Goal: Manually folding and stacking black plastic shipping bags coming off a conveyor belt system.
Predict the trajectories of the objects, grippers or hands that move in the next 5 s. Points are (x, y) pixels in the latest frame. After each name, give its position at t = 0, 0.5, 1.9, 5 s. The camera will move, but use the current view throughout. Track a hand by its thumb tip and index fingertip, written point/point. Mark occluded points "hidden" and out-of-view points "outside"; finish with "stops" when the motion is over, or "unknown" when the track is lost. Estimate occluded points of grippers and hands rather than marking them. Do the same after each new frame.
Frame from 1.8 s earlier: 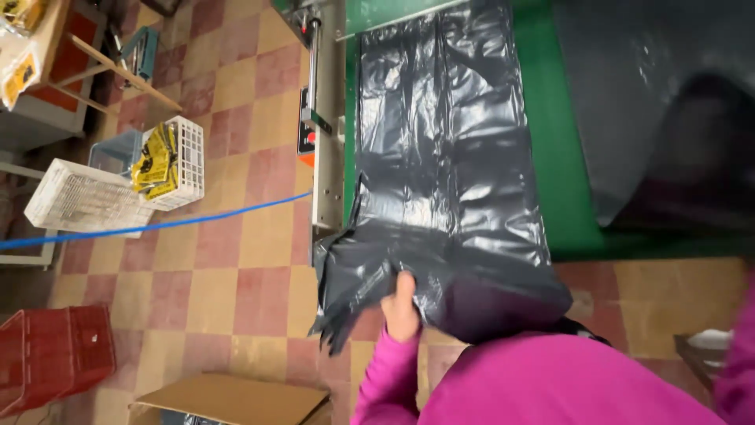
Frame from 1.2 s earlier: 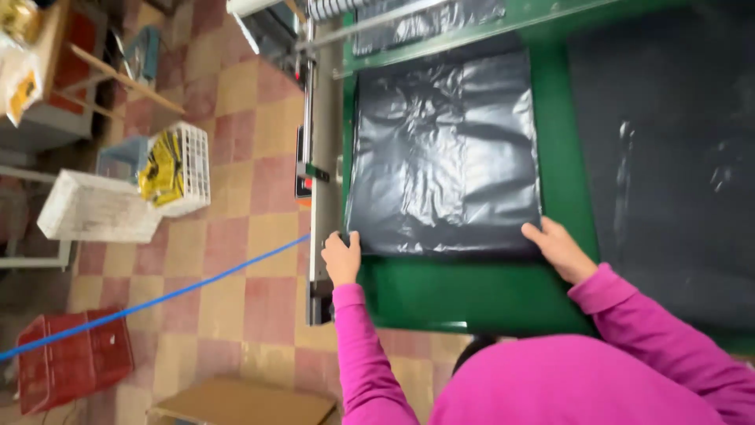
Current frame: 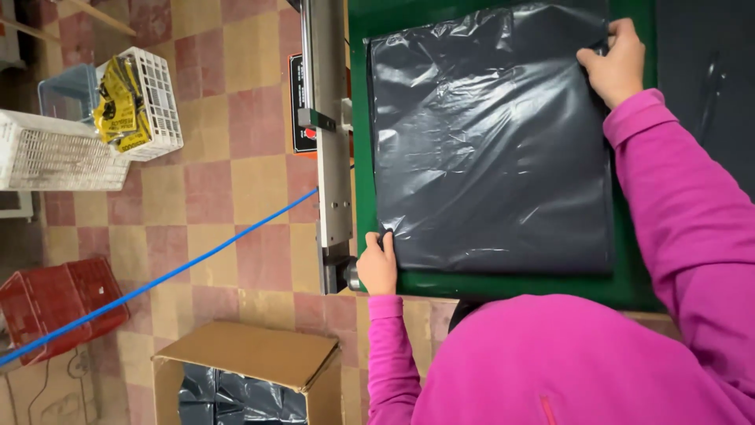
glossy black plastic bag bundle: (491, 142) (493, 139) (496, 236) (550, 219)
wide black plastic bag bundle: (714, 77) (714, 77) (714, 77) outside
left hand: (388, 233)/(379, 238) (485, 172)/(476, 149) (463, 206)/(454, 169) outside
right hand: (588, 52)/(610, 32) (550, 51)/(563, 17) (449, 199)/(466, 162) outside

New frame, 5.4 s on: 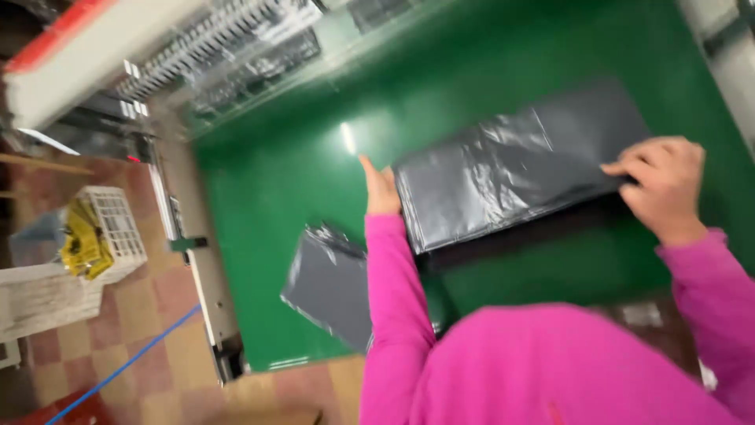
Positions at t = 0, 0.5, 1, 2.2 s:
wide black plastic bag bundle: (519, 165) (522, 178) (570, 207) (338, 279)
left hand: (360, 155)/(409, 146) (471, 269)/(452, 242) (512, 179)/(509, 212) (301, 262)/(287, 262)
right hand: (629, 177)/(614, 175) (610, 225)/(601, 210) (574, 281)/(565, 273) (375, 296)/(381, 272)

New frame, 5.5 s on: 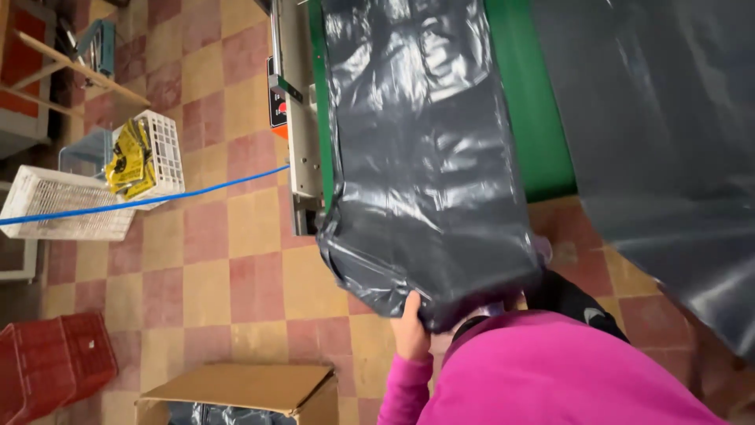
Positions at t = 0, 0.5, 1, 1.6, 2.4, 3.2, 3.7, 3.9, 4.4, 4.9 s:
glossy black plastic bag bundle: (422, 159) (410, 99) (394, 101) stops
wide black plastic bag bundle: hidden (642, 39) (670, 26) (659, 21) (639, 48) (631, 73) (640, 72) (666, 84) (676, 110) (718, 113)
left hand: (413, 291)/(408, 275) (409, 76)/(389, 80) (587, 116)/(559, 109) (568, 149)/(561, 140) (569, 147)/(547, 140) (530, 49)/(516, 51) (564, 36)/(572, 53) (490, 60)/(529, 75) (593, 179)/(587, 136) (681, 79)/(645, 122)

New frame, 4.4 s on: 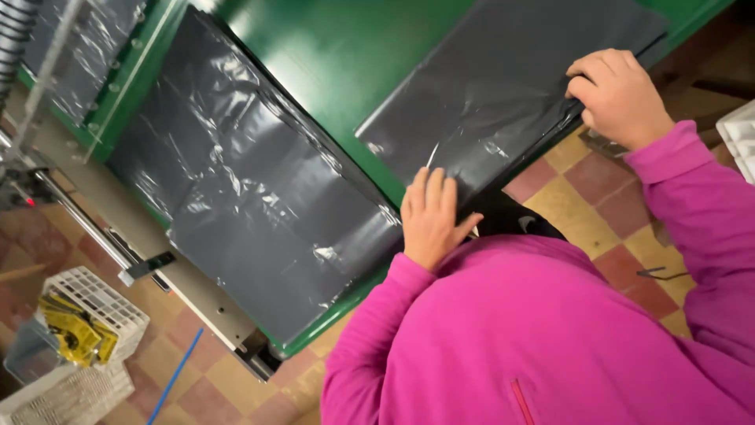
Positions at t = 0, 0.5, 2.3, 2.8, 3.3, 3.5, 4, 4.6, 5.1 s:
glossy black plastic bag bundle: (254, 189) (254, 189) (301, 180) (306, 166) (332, 181) (329, 207) (322, 218) (365, 191) (384, 204)
wide black plastic bag bundle: (507, 94) (550, 57) hidden hidden hidden hidden hidden (535, 79) (535, 79)
left hand: (471, 203)/(442, 172) (496, 45)/(490, 93) (288, 316)/(282, 316) (274, 298)/(263, 305) (196, 229)/(231, 198) (209, 252)/(235, 230) (314, 323)/(286, 306) (277, 209)/(295, 209) (320, 240)/(306, 238)
right hand: (584, 101)/(575, 93) (572, 145)/(560, 130) (296, 125)/(295, 101) (266, 58)/(284, 38) unknown

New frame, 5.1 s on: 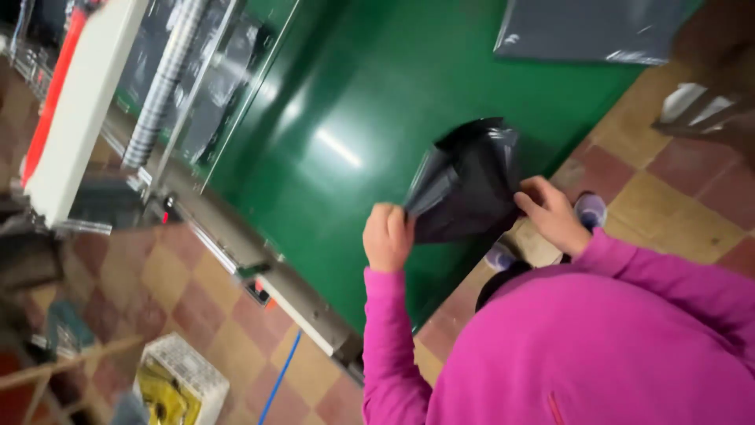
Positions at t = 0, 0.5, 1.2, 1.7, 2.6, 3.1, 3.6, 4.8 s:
glossy black plastic bag bundle: (464, 183) (597, 2) outside outside hidden hidden hidden hidden
glossy black plastic bag bundle: hidden hidden hidden hidden (322, 168) (369, 227) (357, 212) (336, 212)
wide black plastic bag bundle: hidden hidden hidden hidden outside (543, 61) (497, 7) outside
left hand: (412, 204)/(400, 200) outside/(499, 8) outside outside (603, 202)/(613, 204) (448, 338)/(448, 321) (307, 285)/(314, 263) (487, 140)/(460, 154)
right hand: (520, 188)/(520, 180) (660, 1)/outside outside outside (724, 74)/(688, 71) (711, 66)/(651, 70) outside outside

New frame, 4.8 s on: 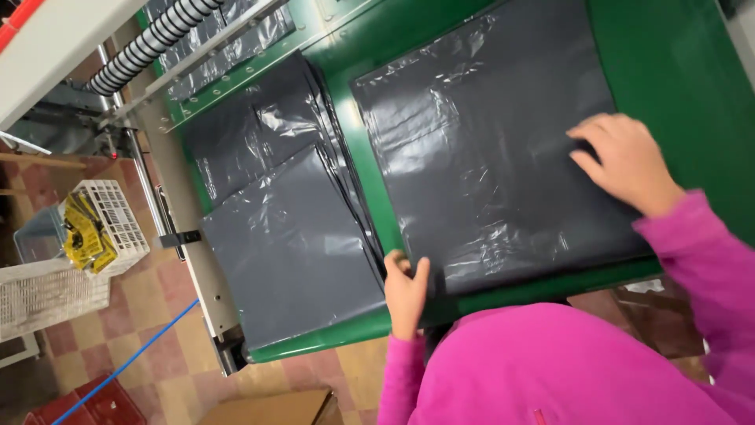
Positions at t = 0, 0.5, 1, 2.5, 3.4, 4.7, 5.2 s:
glossy black plastic bag bundle: (283, 213) (283, 213) (283, 213) (283, 213) (283, 213) (325, 199) (326, 200)
wide black plastic bag bundle: (495, 148) (510, 149) (506, 173) (519, 225) (545, 217) hidden hidden
left hand: (424, 259)/(401, 251) (382, 132)/(368, 128) (419, 157)/(440, 148) (451, 313)/(446, 278) (403, 242)/(383, 226) (254, 289)/(253, 285) (277, 250)/(256, 236)

